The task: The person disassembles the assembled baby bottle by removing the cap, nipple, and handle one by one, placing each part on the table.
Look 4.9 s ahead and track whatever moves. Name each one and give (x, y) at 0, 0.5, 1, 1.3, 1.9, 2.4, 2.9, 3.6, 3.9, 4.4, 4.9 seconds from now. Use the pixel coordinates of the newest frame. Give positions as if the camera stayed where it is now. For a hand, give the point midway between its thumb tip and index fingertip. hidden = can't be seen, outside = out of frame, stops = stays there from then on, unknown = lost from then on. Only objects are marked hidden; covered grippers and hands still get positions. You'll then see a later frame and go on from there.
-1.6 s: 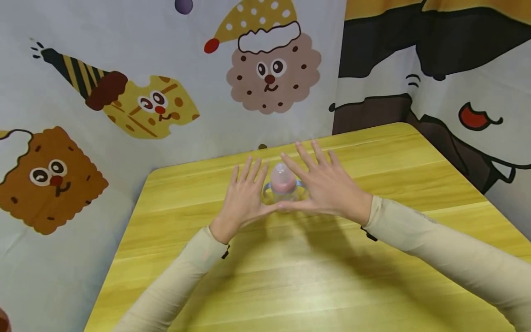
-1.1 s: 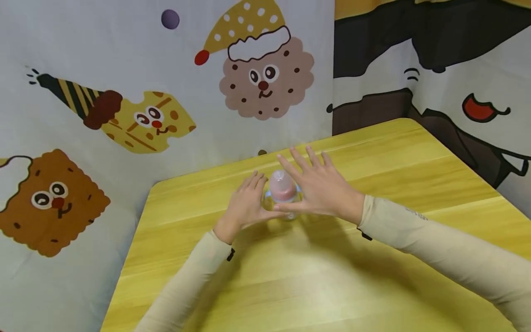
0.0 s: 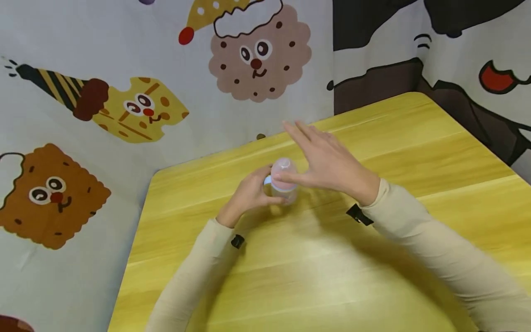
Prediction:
clear baby bottle body: (283, 195) (273, 186) (271, 187) (276, 189) (273, 187) (269, 186) (272, 187) (275, 186) (275, 186) (270, 185) (269, 185)
clear dome bottle cap: (284, 169) (282, 163) (288, 162) (295, 162) (297, 161) (292, 157) (294, 157) (303, 151) (312, 141) (336, 120) (342, 139)
nipple with pink collar and straw: (284, 181) (278, 172) (283, 171) (287, 172) (287, 171) (285, 167) (286, 168) (290, 166) (292, 166) (288, 165) (286, 163)
light blue bottle handle: (281, 187) (273, 180) (276, 178) (280, 180) (280, 177) (277, 175) (278, 175) (281, 173) (282, 175) (279, 174) (277, 173)
left hand: (287, 187) (277, 185) (277, 184) (282, 182) (282, 182) (282, 183) (284, 183) (285, 182) (284, 182) (281, 182) (279, 181)
right hand: (280, 153) (286, 154) (292, 164) (294, 168) (294, 164) (292, 159) (293, 159) (299, 154) (307, 142) (330, 121) (339, 135)

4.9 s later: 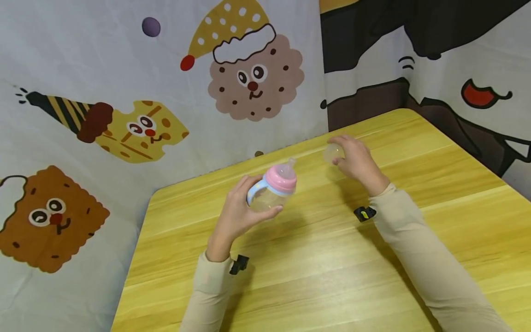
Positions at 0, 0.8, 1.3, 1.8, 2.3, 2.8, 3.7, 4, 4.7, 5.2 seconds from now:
nipple with pink collar and straw: (282, 177) (280, 175) (280, 175) (280, 175) (282, 176) (286, 178) (292, 183) (292, 177) (292, 175) (289, 173)
right hand: (332, 150) (340, 160) (340, 160) (336, 137) (333, 115) (301, 143) (287, 179) (288, 174) stops

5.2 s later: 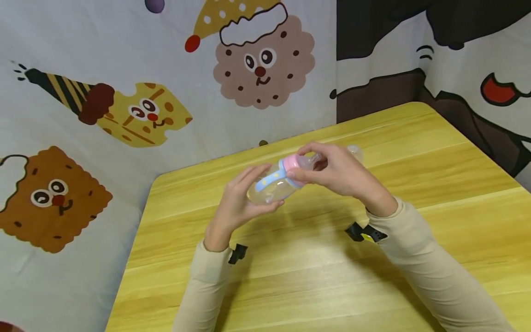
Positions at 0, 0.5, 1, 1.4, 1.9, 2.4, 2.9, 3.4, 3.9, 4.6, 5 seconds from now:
nipple with pink collar and straw: (297, 167) (297, 170) (294, 171) (296, 169) (294, 167) (298, 172) (299, 169) (298, 168) (301, 169) (303, 164) (308, 151)
right hand: (294, 168) (292, 170) (292, 173) (302, 149) (304, 152) (300, 165) (298, 164) (303, 139) (298, 167) (302, 164) (308, 153)

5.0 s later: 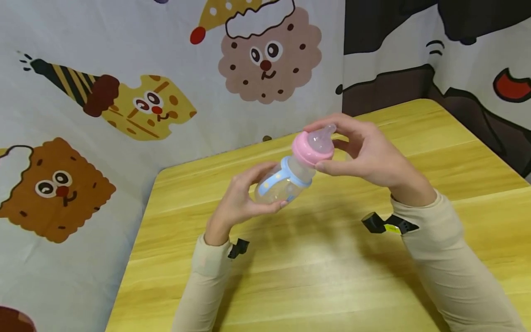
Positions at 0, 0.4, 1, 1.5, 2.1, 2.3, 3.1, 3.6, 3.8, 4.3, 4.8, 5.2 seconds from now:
clear baby bottle body: (280, 185) (280, 184) (279, 185) (278, 184) (277, 183) (278, 181) (275, 181) (275, 180) (277, 181) (276, 179) (263, 176) (261, 176)
nipple with pink collar and straw: (314, 147) (326, 135) (336, 123) (343, 120) (349, 120) (349, 119) (347, 131) (347, 144) (348, 153) (348, 163) (340, 163) (330, 164)
light blue bottle handle: (293, 172) (294, 175) (295, 174) (294, 173) (292, 173) (292, 172) (290, 171) (289, 171) (291, 171) (289, 170) (276, 165) (274, 165)
left hand: (283, 185) (284, 187) (283, 186) (282, 186) (280, 184) (280, 184) (278, 184) (278, 183) (279, 184) (278, 182) (265, 177) (263, 179)
right hand: (314, 148) (327, 137) (341, 126) (349, 123) (352, 121) (352, 120) (348, 133) (347, 145) (346, 154) (347, 167) (340, 165) (333, 164)

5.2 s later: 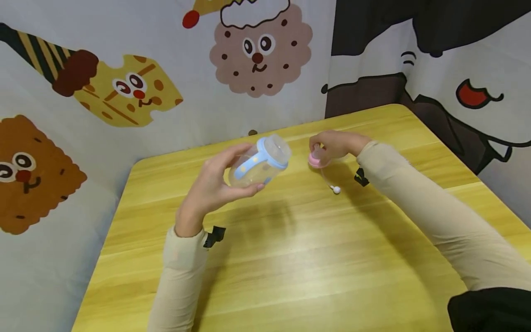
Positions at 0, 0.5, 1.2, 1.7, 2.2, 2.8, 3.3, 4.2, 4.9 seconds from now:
clear baby bottle body: (257, 164) (257, 164) (256, 164) (253, 162) (254, 161) (253, 161) (253, 161) (256, 160) (246, 160)
light blue bottle handle: (270, 154) (270, 153) (269, 152) (265, 151) (268, 151) (271, 144) (272, 130) (270, 111) (273, 102)
left hand: (258, 167) (258, 167) (257, 167) (254, 164) (254, 165) (252, 165) (252, 164) (255, 166) (247, 165)
right hand: (319, 158) (314, 154) (315, 128) (275, 163) (266, 168) (270, 165) (275, 158) (287, 148) (295, 142)

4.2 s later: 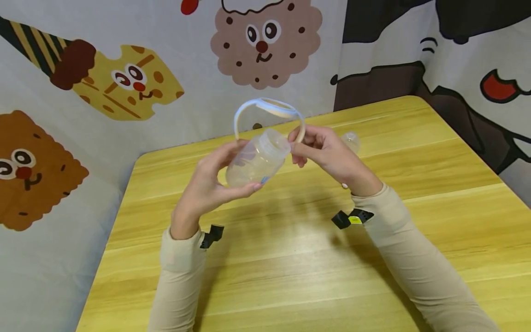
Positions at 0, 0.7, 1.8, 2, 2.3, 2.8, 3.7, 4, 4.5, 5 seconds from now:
clear baby bottle body: (257, 160) (247, 161) (234, 157) (232, 156) (229, 154) (232, 153) (234, 153) (233, 153) (218, 144) (219, 144)
light blue bottle handle: (273, 107) (276, 98) (276, 126) (277, 132) (275, 137) (273, 144) (277, 150) stops
left hand: (256, 166) (248, 165) (233, 162) (231, 162) (227, 160) (231, 159) (231, 159) (232, 160) (218, 150) (223, 139)
right hand: (291, 147) (300, 140) (290, 152) (289, 156) (293, 160) (292, 166) (297, 168) (297, 170) (300, 177) (306, 176)

